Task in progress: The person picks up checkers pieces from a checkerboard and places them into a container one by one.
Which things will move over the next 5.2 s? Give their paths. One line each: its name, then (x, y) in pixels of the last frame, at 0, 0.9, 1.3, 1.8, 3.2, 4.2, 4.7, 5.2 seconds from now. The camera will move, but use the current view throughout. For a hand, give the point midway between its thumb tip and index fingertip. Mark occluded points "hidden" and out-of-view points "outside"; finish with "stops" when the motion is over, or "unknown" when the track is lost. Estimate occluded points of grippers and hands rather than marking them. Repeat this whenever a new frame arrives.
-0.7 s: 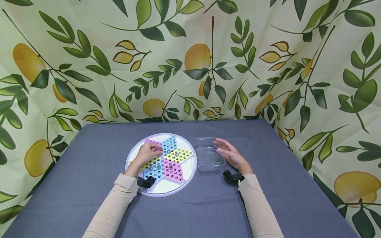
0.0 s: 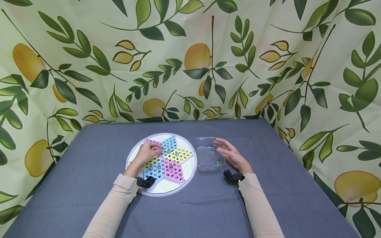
red glass marble: (163, 150) (166, 147) (168, 147) (172, 147) (194, 154) (201, 160) stops
left hand: (162, 150) (166, 147) (169, 148) (173, 149) (195, 154) (203, 162) stops

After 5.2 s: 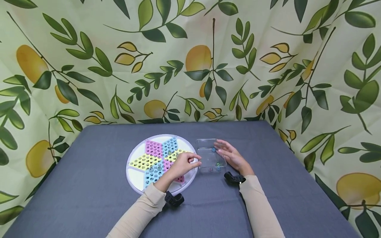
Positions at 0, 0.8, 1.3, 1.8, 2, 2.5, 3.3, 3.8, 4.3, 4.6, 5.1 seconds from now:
red glass marble: (201, 163) (216, 169) stops
left hand: (203, 162) (189, 158) (174, 159) (161, 157) (157, 158) (151, 159) (152, 169) (152, 171) (152, 171) (152, 171) (153, 167)

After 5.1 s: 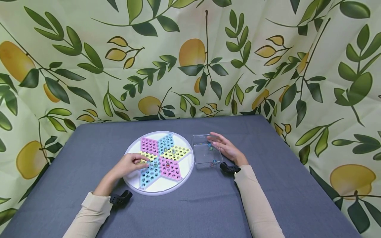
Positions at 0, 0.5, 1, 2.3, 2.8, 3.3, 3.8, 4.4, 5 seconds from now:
blue glass marble: (149, 163) (153, 157) (156, 155) (170, 147) (174, 147) (179, 145) (183, 147) (186, 149) (189, 150)
left hand: (149, 165) (153, 161) (157, 157) (170, 150) (175, 149) (180, 148) (184, 150) (187, 152) (190, 153)

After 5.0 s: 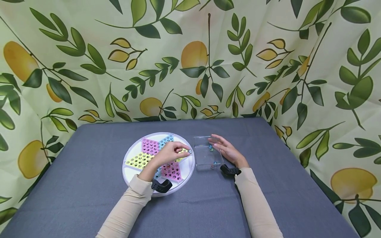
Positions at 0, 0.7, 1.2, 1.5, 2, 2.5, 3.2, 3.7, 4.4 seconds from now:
blue glass marble: (190, 151) (193, 153) (195, 155) (196, 156) (197, 157) (198, 158) hidden hidden hidden
left hand: (191, 154) (194, 156) (197, 158) (198, 159) (199, 160) (199, 160) (199, 160) (192, 158) (180, 155)

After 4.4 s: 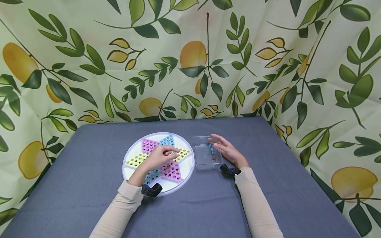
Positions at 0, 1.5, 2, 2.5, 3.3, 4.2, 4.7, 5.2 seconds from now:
green glass marble: hidden (156, 166) (156, 166) (156, 166) (156, 166) (159, 160) (165, 155) (173, 154)
left hand: (180, 155) (158, 161) (158, 165) (157, 168) (156, 169) (160, 163) (165, 158) (173, 156)

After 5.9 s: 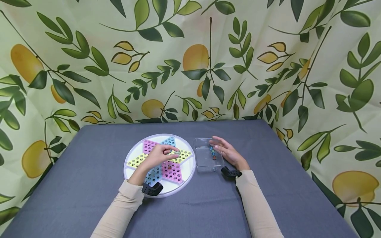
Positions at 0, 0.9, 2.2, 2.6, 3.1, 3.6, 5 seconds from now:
green glass marble: (179, 153) (186, 154) (196, 159) (198, 159) (199, 160) hidden hidden
left hand: (180, 155) (188, 157) (198, 162) (200, 162) (200, 162) (195, 159) (168, 149)

